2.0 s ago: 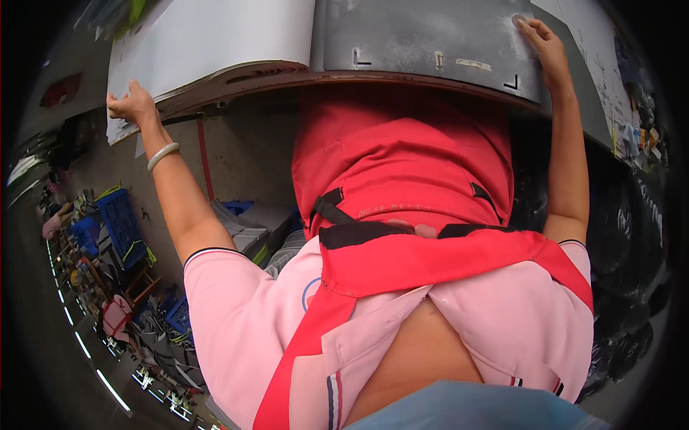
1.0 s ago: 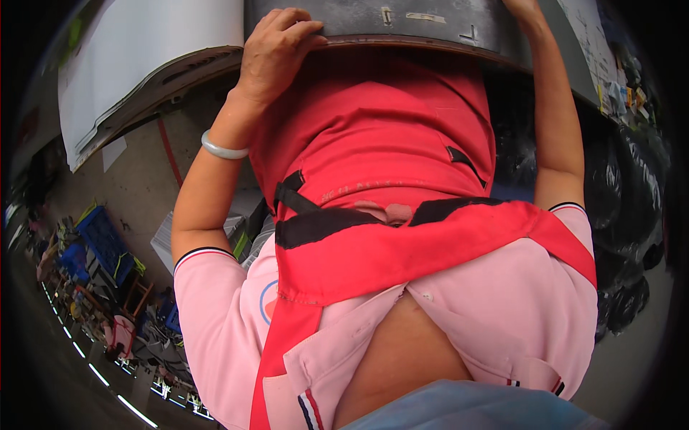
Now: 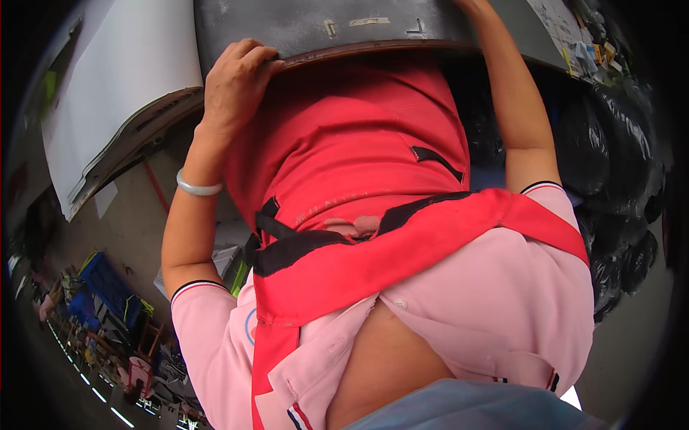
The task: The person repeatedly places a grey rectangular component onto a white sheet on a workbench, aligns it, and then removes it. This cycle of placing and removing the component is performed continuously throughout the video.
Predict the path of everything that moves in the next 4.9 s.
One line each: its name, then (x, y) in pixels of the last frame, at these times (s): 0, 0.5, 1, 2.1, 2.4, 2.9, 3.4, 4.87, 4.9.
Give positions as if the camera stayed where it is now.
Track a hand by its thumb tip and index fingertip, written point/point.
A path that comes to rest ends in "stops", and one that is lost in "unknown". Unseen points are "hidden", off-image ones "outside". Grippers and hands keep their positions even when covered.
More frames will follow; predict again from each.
grey rectangular stencil template: (328, 15) outside stops
white tailor's chalk: hidden outside (422, 30) (437, 22) (420, 29) (436, 37) outside hidden hidden
left hand: (276, 61)/(275, 49) outside outside outside outside outside (349, 4)/outside (360, 6)/outside (361, 7)/outside
right hand: outside outside (424, 30)/(425, 24) (438, 28)/(439, 20) (431, 24)/(434, 23) (432, 31)/(435, 26) outside outside outside

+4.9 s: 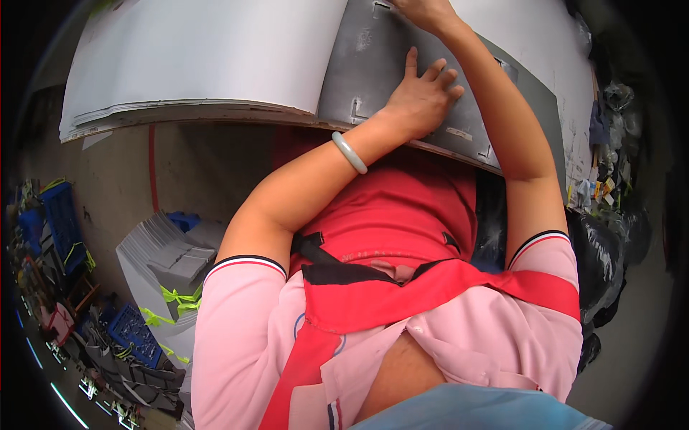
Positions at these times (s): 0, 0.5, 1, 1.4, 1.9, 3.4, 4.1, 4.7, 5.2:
grey rectangular stencil template: (418, 71) (418, 71) (418, 71) (418, 71) (418, 71) (448, 74) (488, 106) (500, 118) (503, 123)
white tailor's chalk: hidden (387, 14) (381, 2) (383, 24) (361, 102) hidden hidden hidden hidden
left hand: (446, 101)/(458, 87) (446, 96)/(456, 84) (443, 96)/(455, 82) (447, 98)/(458, 83) (454, 101)/(460, 80) (443, 161)/(449, 156) (398, 118)/(415, 112) (411, 123)/(410, 113) (386, 120)/(388, 112)
right hand: outside (389, 11)/(391, 11) outside (386, 21)/(385, 22) (368, 70)/(375, 60) (535, 91)/(531, 84) (530, 91)/(523, 81) stops

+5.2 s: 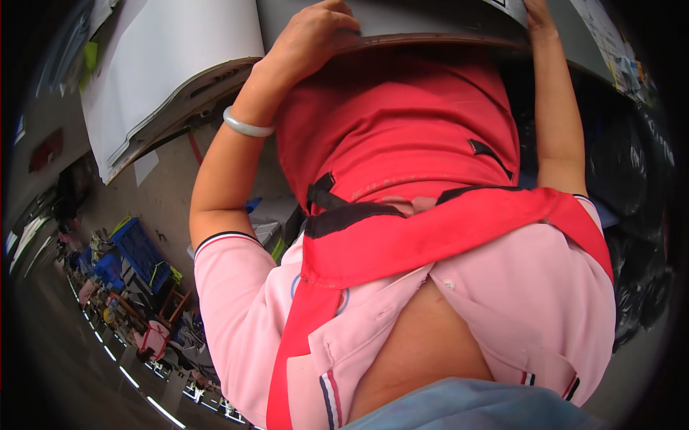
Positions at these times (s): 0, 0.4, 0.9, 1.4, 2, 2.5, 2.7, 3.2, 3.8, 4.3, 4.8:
grey rectangular stencil template: (504, 5) (507, 8) (511, 10) (511, 10) outside outside outside outside (391, 6) (392, 15) (386, 12)
white tailor's chalk: hidden hidden hidden hidden hidden (549, 9) (565, 24) outside hidden hidden hidden
grey fabric sheet with white backing: (415, 17) (415, 17) (415, 17) (415, 17) outside (278, 4) (311, 5) (176, 56) (174, 49) stops
left hand: (354, 36)/(353, 28) (349, 34)/(349, 26) (336, 39)/(334, 27) (331, 35)/(337, 29) (516, 37)/(527, 34) outside unknown
right hand: outside outside outside outside outside (547, 12)/(545, 6) (566, 25)/(555, 12) outside outside outside outside

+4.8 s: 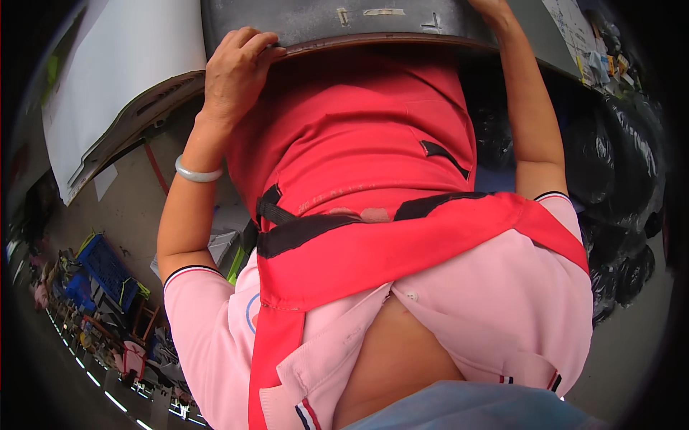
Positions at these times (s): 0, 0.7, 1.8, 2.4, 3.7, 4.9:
grey rectangular stencil template: (339, 11) (353, 4) outside stops
white tailor's chalk: hidden hidden (445, 17) outside hidden (273, 34)
left hand: (279, 49)/(273, 39) (340, 12)/(333, 9) outside (371, 2)/outside (380, 5)/outside (394, 3)/outside
right hand: outside outside (442, 17)/(444, 11) outside outside (262, 27)/(271, 22)

